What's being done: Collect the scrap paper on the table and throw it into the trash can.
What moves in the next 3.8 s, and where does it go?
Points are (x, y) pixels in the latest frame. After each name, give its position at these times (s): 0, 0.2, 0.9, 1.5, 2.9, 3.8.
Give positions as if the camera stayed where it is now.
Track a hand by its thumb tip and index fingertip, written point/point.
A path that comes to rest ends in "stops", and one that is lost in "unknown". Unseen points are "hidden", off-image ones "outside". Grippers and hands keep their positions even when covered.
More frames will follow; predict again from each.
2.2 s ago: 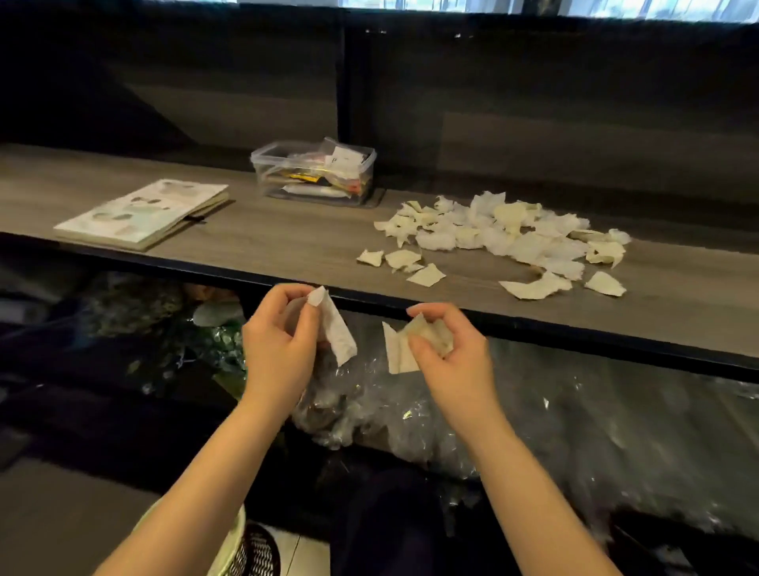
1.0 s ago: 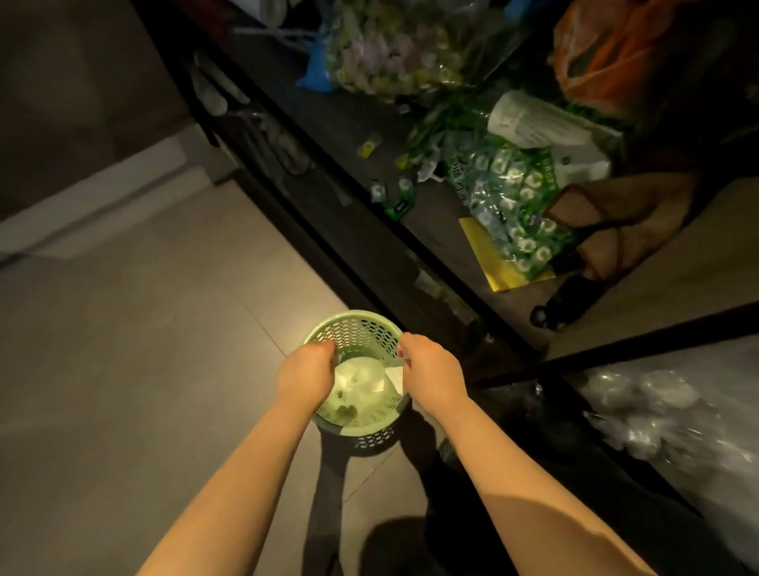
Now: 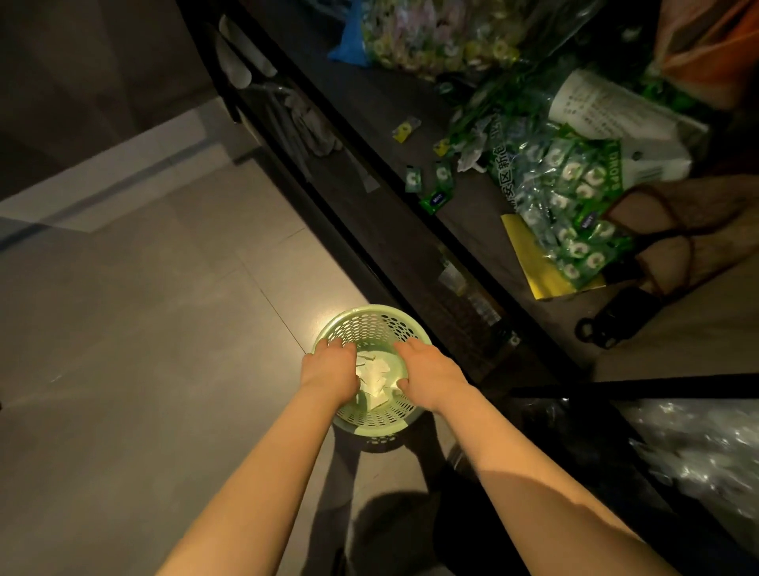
left hand: (353, 375)/(349, 349) (364, 379)/(356, 363) outside unknown
right hand: (398, 380)/(395, 340) (413, 386)/(410, 351) outside unknown

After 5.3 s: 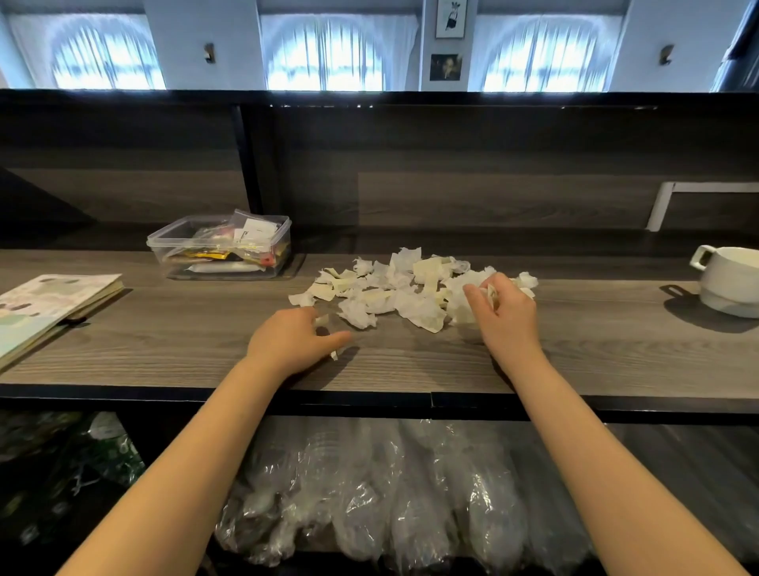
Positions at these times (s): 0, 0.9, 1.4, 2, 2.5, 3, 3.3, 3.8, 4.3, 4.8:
bunch of small cream paper scraps: (324, 328) (327, 302) (190, 379) outside outside outside hidden hidden hidden hidden
bunch of cream and white paper scraps: (486, 297) (482, 286) (300, 367) outside outside outside outside hidden hidden hidden
left hand: (350, 331)/(322, 322) (343, 295)/(333, 316) (218, 356)/(210, 384) outside outside outside outside outside outside outside/(66, 566)
right hand: (466, 284)/(480, 307) (449, 277)/(471, 289) (276, 338)/(298, 343) (32, 566)/(46, 567) outside outside outside outside outside (152, 575)/(148, 523)

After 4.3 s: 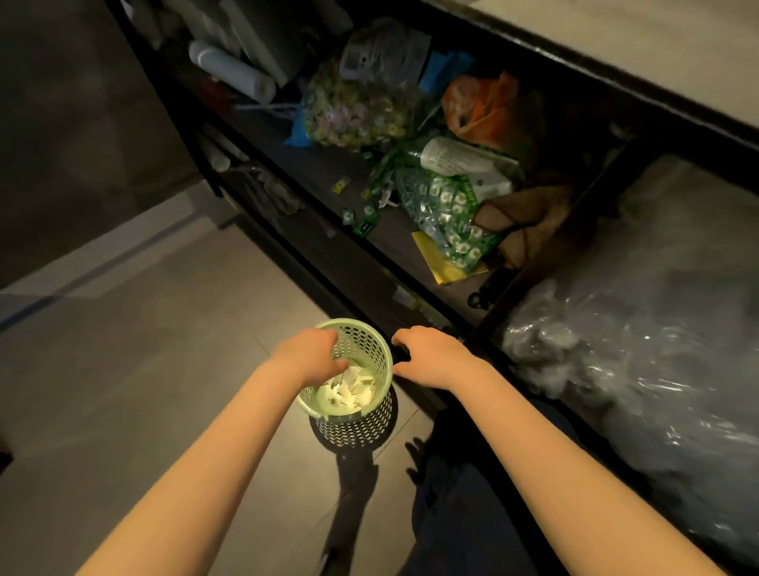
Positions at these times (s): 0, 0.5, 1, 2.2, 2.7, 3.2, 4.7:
left hand: (349, 359)/(336, 335) (491, 354)/(469, 294) outside outside outside outside outside
right hand: (389, 366)/(389, 338) (589, 386)/(579, 316) unknown

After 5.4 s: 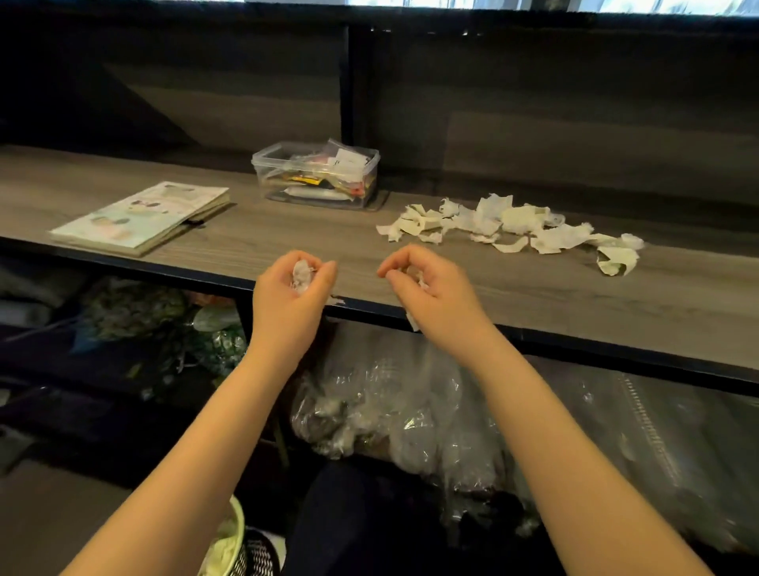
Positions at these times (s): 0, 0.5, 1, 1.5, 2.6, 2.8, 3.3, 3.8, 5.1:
bunch of crumpled white paper scraps: (304, 277) (128, 408) (111, 506) hidden hidden hidden hidden hidden hidden
bunch of torn paper scraps: (417, 291) (241, 402) (201, 459) hidden hidden hidden hidden hidden hidden
left hand: (333, 261)/(328, 285) (155, 388)/(151, 408) (121, 493)/(115, 510) (150, 555)/(143, 544) (156, 538)/(148, 531) (157, 530)/(148, 522) (202, 442)/(197, 425) (399, 271)/(393, 263) (509, 243)/(511, 250)
right hand: (388, 272)/(377, 278) (214, 389)/(203, 400) (191, 462)/(185, 470) (193, 506)/(187, 502) (196, 514)/(191, 486) (200, 505)/(203, 481) (227, 444)/(227, 421) (431, 277)/(423, 270) (646, 223)/(638, 206)

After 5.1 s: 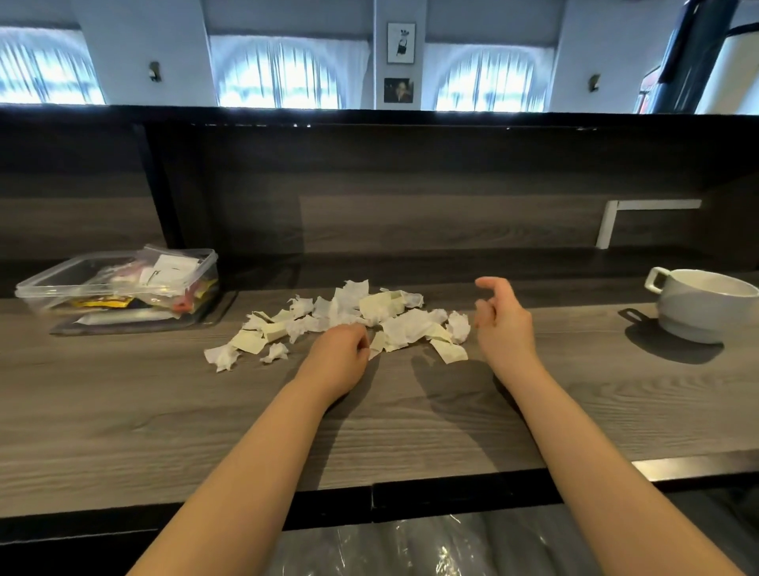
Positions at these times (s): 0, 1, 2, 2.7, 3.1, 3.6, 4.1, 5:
bunch of small paper scraps: (376, 343) (375, 345) (350, 323) (269, 319) outside outside outside hidden
bunch of cream and white paper scraps: (444, 336) (435, 306) (449, 310) (373, 328) (86, 535) outside outside hidden
left hand: (363, 343)/(367, 350) (369, 328)/(361, 338) (352, 329)/(344, 338) (294, 301)/(285, 318) (43, 461)/outside outside outside outside
right hand: (486, 302)/(476, 283) (459, 301)/(439, 302) (447, 299)/(458, 318) (354, 309)/(377, 336) (133, 440)/(157, 484) outside outside outside

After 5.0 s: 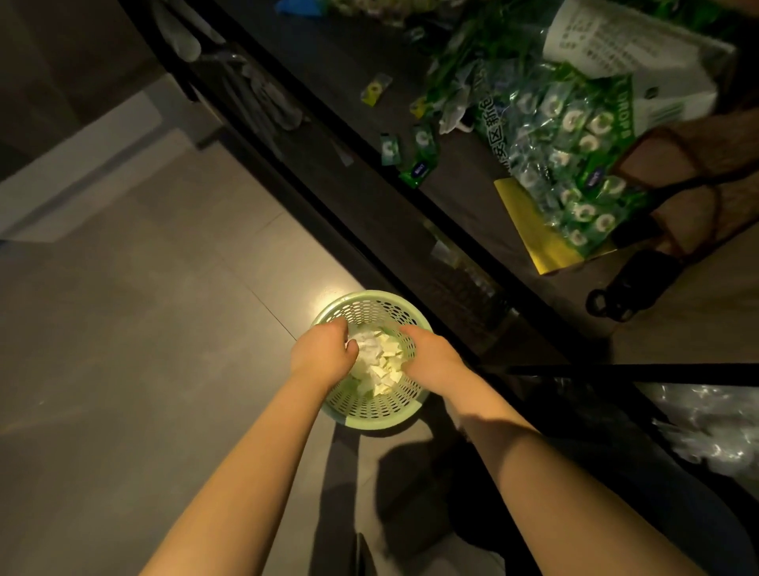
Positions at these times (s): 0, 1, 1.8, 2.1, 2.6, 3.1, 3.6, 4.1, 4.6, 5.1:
left hand: (351, 333)/(344, 334) (410, 396)/(395, 356) unknown
right hand: (404, 360)/(395, 328) (466, 402)/(457, 362) unknown

